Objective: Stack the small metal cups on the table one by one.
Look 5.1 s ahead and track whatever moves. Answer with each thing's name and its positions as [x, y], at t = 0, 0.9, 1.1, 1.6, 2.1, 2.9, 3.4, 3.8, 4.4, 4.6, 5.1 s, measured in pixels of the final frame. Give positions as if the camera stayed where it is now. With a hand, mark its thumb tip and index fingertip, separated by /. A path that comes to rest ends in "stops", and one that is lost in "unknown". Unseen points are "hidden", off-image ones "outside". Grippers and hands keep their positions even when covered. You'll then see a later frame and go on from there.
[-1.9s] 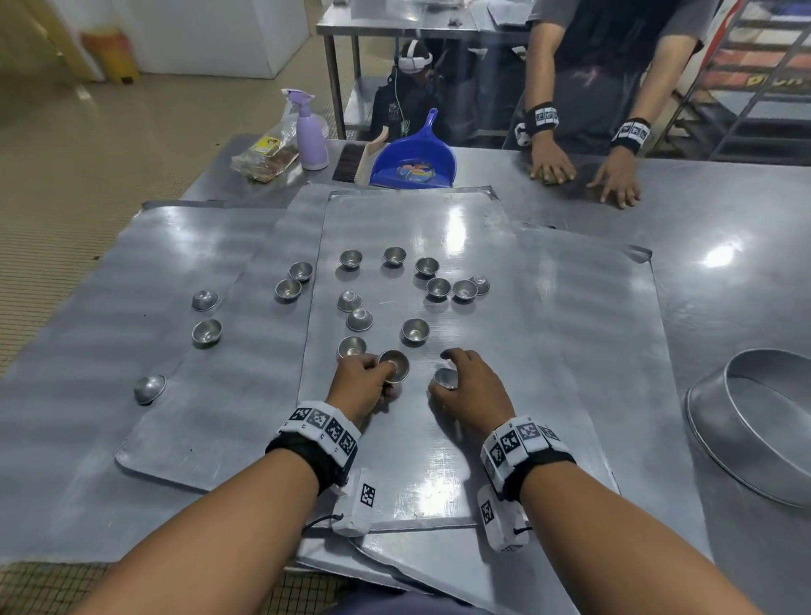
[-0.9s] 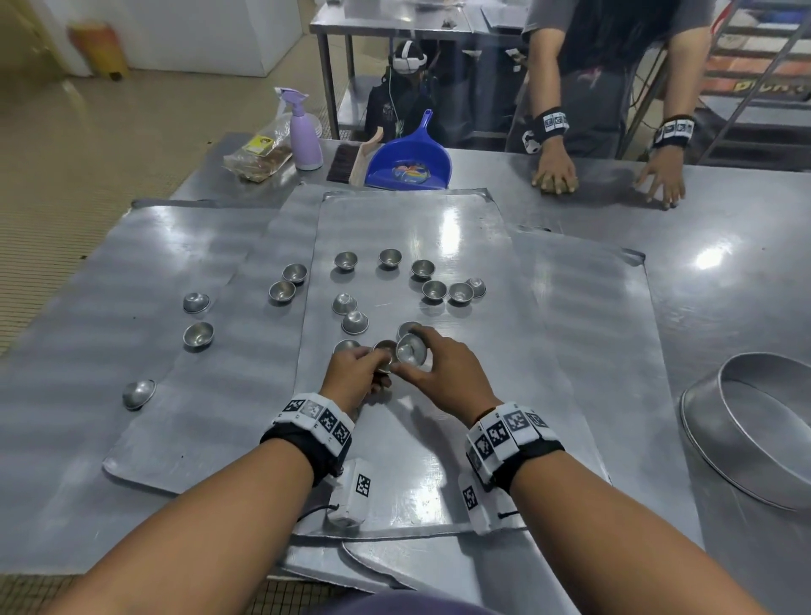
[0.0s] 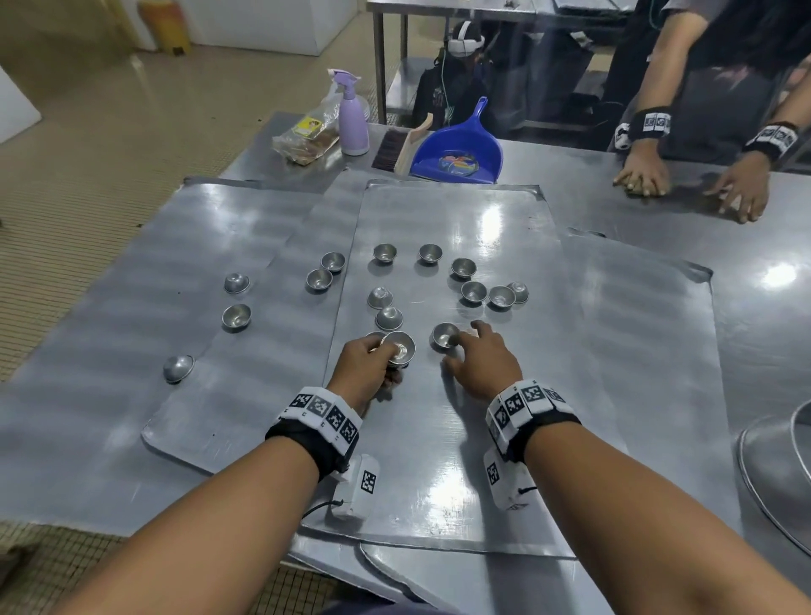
stack of small metal cups: [398, 349] [412, 368] [426, 360] [466, 344] [447, 343] [416, 353] [426, 353] [447, 344] [446, 332] stops
small metal cup: [445, 336] [471, 377] [480, 372] [476, 340] hidden hidden hidden hidden hidden hidden hidden
small metal cup: [502, 298] [502, 298] [502, 298] [502, 298] [502, 298] [499, 303] [496, 342] [477, 339] hidden hidden hidden
left hand: [391, 350]/[400, 354] [413, 373]/[412, 378] [425, 366]/[425, 370] [472, 317]/[476, 336] [447, 345]/[448, 351] [413, 355]/[411, 360] [423, 357]/[423, 361] [452, 322]/[453, 340] [447, 335]/[448, 339] stops
right hand: [451, 357]/[448, 336] [466, 390]/[472, 368] [464, 386]/[478, 362] [458, 354]/[476, 320] [503, 340]/[512, 317] [507, 317]/[503, 311] [483, 356]/[494, 331] [458, 350]/[473, 322] [483, 343]/[493, 317] [513, 318]/[524, 302] [509, 307]/[517, 290]

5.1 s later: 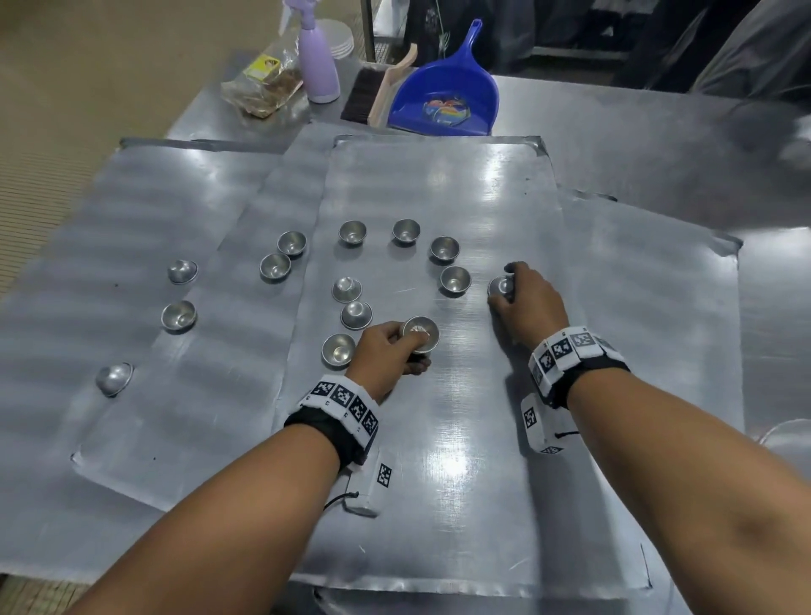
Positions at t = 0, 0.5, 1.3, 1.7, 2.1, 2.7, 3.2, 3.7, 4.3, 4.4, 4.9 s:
stack of small metal cups: [419, 335] [424, 346] [414, 384] [404, 379] [347, 362] [275, 366] [360, 370] [478, 386] [544, 358] stops
small metal cup: [502, 289] [503, 338] [496, 406] [436, 389] [341, 366] hidden hidden hidden hidden hidden hidden
small metal cup: [338, 350] [338, 350] [338, 350] [338, 350] [339, 353] [341, 358] [435, 372] [542, 414] [578, 447] [577, 448] [494, 420]
left hand: [421, 336]/[421, 340] [425, 347]/[425, 345] [414, 394]/[413, 390] [404, 359]/[408, 382] [347, 362]/[349, 370] [268, 372]/[275, 380] [352, 378]/[353, 386] [481, 392]/[469, 381] [556, 368]/[540, 369] [553, 364]/[538, 362] [373, 331]/[366, 300]
right hand: [496, 296]/[507, 274] [491, 346]/[500, 334] [475, 420]/[493, 382] [406, 411]/[430, 364] [330, 410]/[349, 341] [339, 377]/[334, 374] [425, 389]/[432, 364] [528, 429]/[546, 396] [562, 458]/[584, 423] [561, 458]/[582, 424] [481, 435]/[494, 398]

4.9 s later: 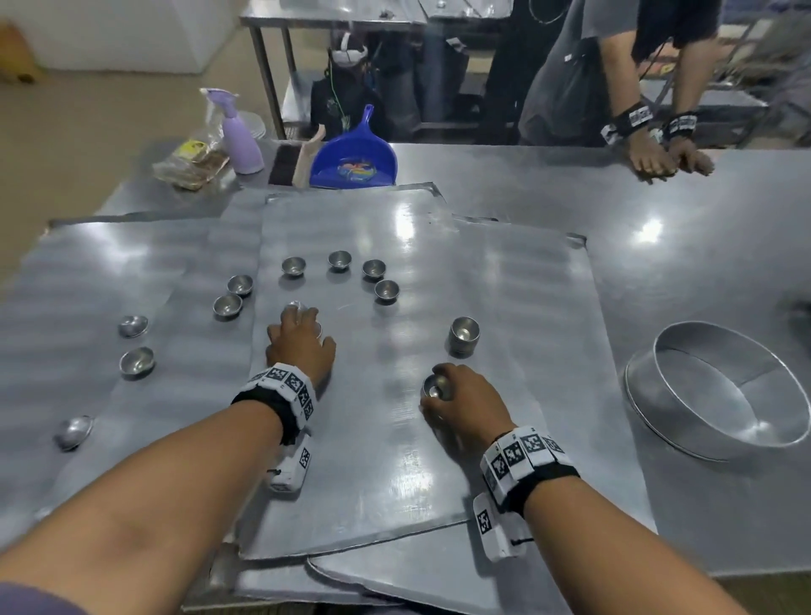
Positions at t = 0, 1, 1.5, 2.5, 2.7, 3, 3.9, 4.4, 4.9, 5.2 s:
small metal cup: [436, 387] [409, 386] [402, 384] hidden hidden hidden hidden hidden hidden hidden
small metal cup: [308, 339] [308, 359] [305, 369] [257, 371] [257, 372] [270, 373] [261, 356] [268, 362] stops
small metal cup: [387, 292] [387, 292] [387, 292] [387, 292] [387, 292] [387, 292] [383, 287] [328, 332] [271, 356] [272, 356]
left hand: [326, 339]/[315, 316] [319, 349]/[315, 344] [302, 380]/[311, 374] [253, 369]/[263, 370] [244, 382]/[257, 374] [257, 382]/[272, 372] [252, 362]/[265, 354] [260, 367]/[273, 361] [246, 342]/[261, 356] [253, 345]/[263, 356]
right hand: [428, 397]/[433, 370] [401, 397]/[407, 375] [391, 399]/[397, 367] [281, 389]/[298, 350] [312, 392]/[327, 366] [343, 367]/[359, 348] [379, 300]/[380, 298] [308, 344]/[325, 316] [251, 374]/[265, 338] [249, 374]/[265, 335]

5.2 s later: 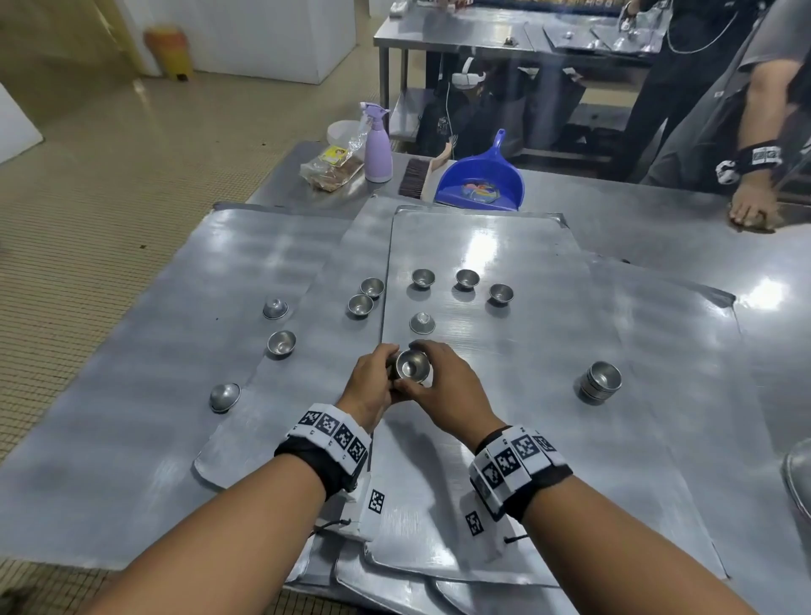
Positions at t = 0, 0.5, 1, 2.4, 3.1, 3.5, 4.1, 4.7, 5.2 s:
small metal cup: [405, 369] [381, 364] [356, 368] [394, 354] [425, 339] [421, 336] [421, 336] [423, 333] [410, 333]
small metal cup: [422, 322] [422, 322] [422, 322] [447, 371] [430, 335] hidden hidden hidden hidden
small metal cup: [501, 295] [501, 295] [501, 295] [501, 295] [501, 295] [501, 295] [497, 290] [468, 317] [423, 331]
left hand: [399, 351]/[409, 365] [381, 368]/[389, 366] [356, 372]/[364, 369] [390, 358]/[399, 356] [420, 322]/[431, 332] [419, 339]/[425, 338] [419, 337]/[425, 337] [420, 333]/[427, 332] [406, 310]/[421, 327]
right hand: [396, 380]/[411, 344] [430, 360]/[440, 335] [424, 332]/[421, 315] [436, 377]/[445, 352] [415, 348]/[430, 316] [468, 321]/[476, 312] [495, 299]/[502, 295] [458, 324]/[466, 312] [412, 344]/[426, 317]

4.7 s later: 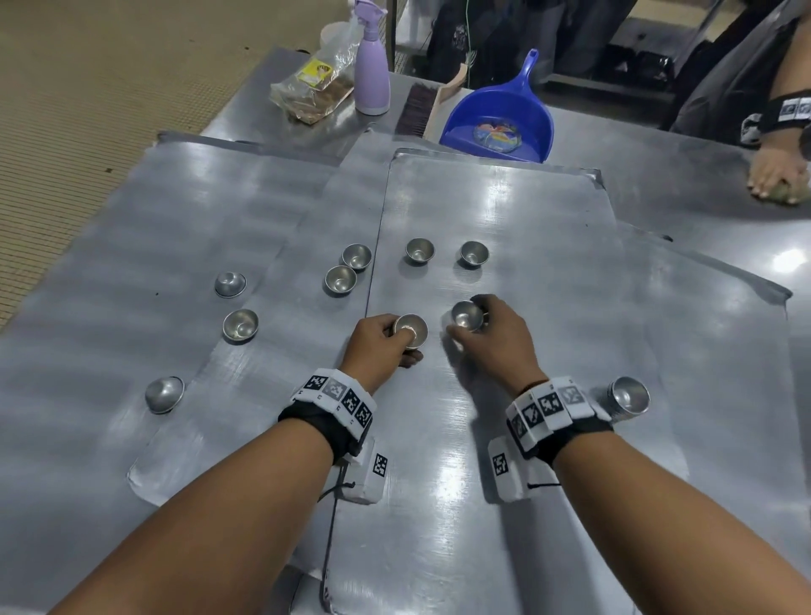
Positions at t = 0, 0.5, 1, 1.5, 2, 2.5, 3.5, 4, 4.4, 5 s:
small metal cup: [409, 332] [391, 338] [262, 365] [92, 444] [75, 462] [173, 413] [183, 413] [197, 409] [149, 350] [170, 335]
small metal cup: [466, 316] [408, 336] hidden hidden hidden hidden hidden hidden hidden hidden
small metal cup: [165, 393] [165, 393] [165, 393] [164, 393] [175, 391] [276, 382] [258, 388] [211, 396] hidden hidden
left hand: [406, 333]/[414, 331] [388, 308]/[405, 330] [260, 370]/[272, 363] [97, 449]/[104, 441] [74, 469]/[90, 460] [168, 421]/[184, 416] [181, 420]/[193, 418] [199, 391]/[212, 397] [146, 355]/[156, 355] [165, 340]/[177, 343]
right hand: [453, 326]/[465, 310] [393, 355]/[413, 318] [302, 386]/[315, 359] [150, 405]/[160, 368] [168, 407]/[181, 389] [251, 410]/[261, 387] [231, 420]/[249, 373] [178, 437]/[200, 379] [222, 339]/[256, 302] [223, 347]/[245, 329]

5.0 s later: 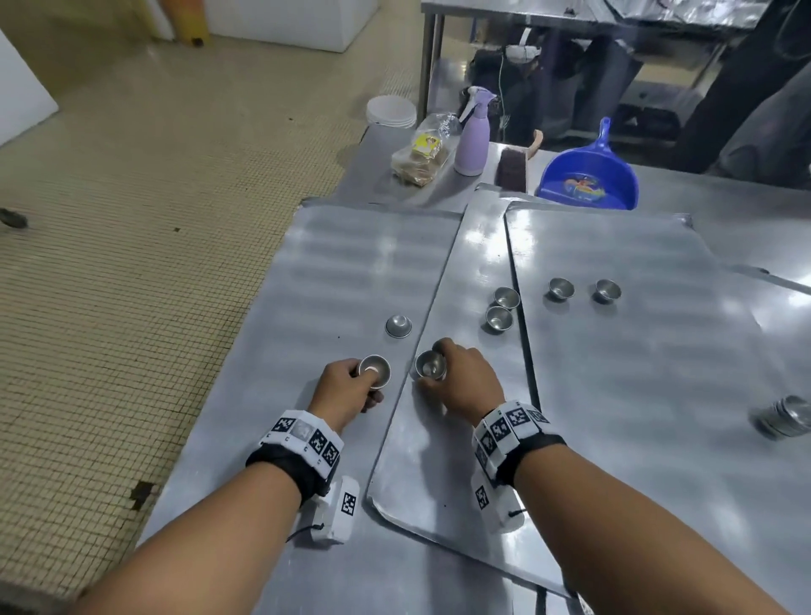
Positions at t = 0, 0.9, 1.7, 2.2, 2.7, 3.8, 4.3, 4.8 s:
small metal cup: [373, 372] [458, 395] [319, 389] [315, 389] [319, 396] [405, 359] [422, 349] [414, 335]
small metal cup: [431, 365] [490, 383] hidden hidden hidden hidden hidden hidden
small metal cup: [398, 326] [398, 326] [392, 325] [373, 338] [377, 359] hidden hidden hidden
small metal cup: [498, 320] [498, 320] [498, 320] [498, 320] [498, 320] [499, 318] [447, 337] hidden
left hand: [369, 376]/[377, 379] [457, 377]/[466, 387] [316, 392]/[325, 391] [311, 393]/[322, 390] [314, 400]/[324, 397] [402, 361]/[407, 364] [421, 332]/[427, 346] [415, 334]/[418, 338]
right hand: [424, 381]/[434, 364] [484, 400]/[483, 363] [394, 334]/[397, 327] [375, 344]/[378, 335] [368, 367]/[370, 347] [499, 331]/[497, 321] [434, 351]/[447, 316] [492, 310]/[498, 295]

